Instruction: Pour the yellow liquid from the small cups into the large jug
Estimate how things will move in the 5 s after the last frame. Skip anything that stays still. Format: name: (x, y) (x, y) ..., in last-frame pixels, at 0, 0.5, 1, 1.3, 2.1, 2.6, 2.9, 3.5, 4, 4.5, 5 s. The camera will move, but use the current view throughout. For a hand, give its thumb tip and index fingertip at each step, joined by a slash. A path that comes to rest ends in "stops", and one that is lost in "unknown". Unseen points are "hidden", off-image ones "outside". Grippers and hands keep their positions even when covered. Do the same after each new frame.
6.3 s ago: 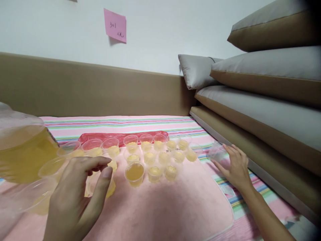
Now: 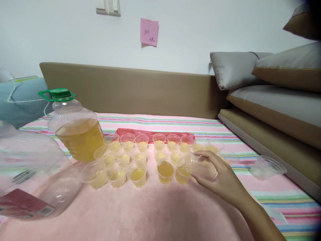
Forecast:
small clear plastic cup: (202, 167) (199, 165) (197, 166) (192, 163) (190, 158) (191, 159) stops
right hand: (195, 172)/(195, 156) (194, 171)/(189, 155) (197, 172)/(190, 156) (192, 170)/(192, 149) (216, 164)/(211, 145) (213, 164)/(209, 148) (206, 164)/(205, 151) (207, 164)/(207, 149) (207, 164)/(206, 150) (209, 165)/(204, 150) (212, 165)/(222, 145)

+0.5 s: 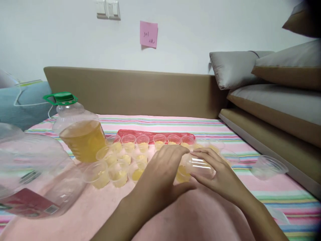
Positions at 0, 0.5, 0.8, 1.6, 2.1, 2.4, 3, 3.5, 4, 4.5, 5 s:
small clear plastic cup: (199, 165) (196, 166) (191, 163) (190, 158) stops
left hand: (195, 187)/(194, 160) (187, 178)/(188, 157) (187, 173)/(184, 155) (182, 171)/(180, 155) stops
right hand: (194, 171)/(189, 155) (196, 172)/(189, 156) (192, 170)/(191, 149) (214, 164)/(209, 145) (212, 164)/(208, 149) (205, 164)/(204, 151) (206, 164)/(206, 149) (206, 164)/(205, 150) (208, 165)/(203, 150) (211, 165)/(220, 145) (208, 166)/(207, 153)

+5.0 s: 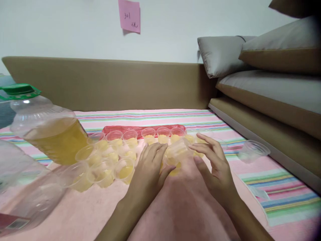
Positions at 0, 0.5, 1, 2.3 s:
small clear plastic cup: (178, 152) (178, 152) (179, 152) (196, 168)
left hand: (172, 164)/(169, 147) (171, 164)/(169, 147) (171, 164)/(170, 146) (171, 166)/(191, 157)
right hand: (195, 157)/(194, 144) (192, 158)/(192, 143) (193, 158)/(192, 141) (182, 169)/(187, 148)

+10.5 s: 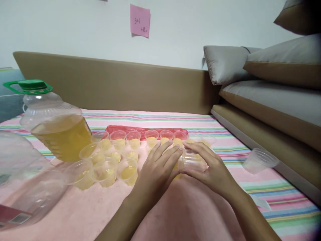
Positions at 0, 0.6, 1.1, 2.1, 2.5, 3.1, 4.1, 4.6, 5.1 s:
small clear plastic cup: (192, 162) (187, 156) (181, 158) (183, 156) (184, 154) (184, 154) (184, 152) stops
left hand: (181, 167)/(182, 152) (179, 167)/(175, 148) (178, 164)/(174, 149) (180, 165)/(177, 149) (183, 166)/(177, 147) (182, 164)/(180, 146) (183, 165)/(181, 145) (183, 165)/(181, 146) (180, 161)/(178, 143)
right hand: (181, 169)/(182, 146) (188, 161)/(193, 141) (185, 162)/(193, 139) (190, 161)/(202, 137) (191, 159)/(203, 138) (191, 158)/(206, 136) (192, 157)/(195, 142) (193, 157)/(194, 144) (210, 158)/(220, 137)

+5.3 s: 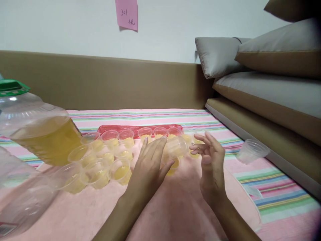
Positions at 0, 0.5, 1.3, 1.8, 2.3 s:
right hand: (202, 155)/(195, 137) (201, 152)/(200, 133) (201, 153)/(197, 132) (206, 154)/(202, 131) (192, 157)/(210, 128)

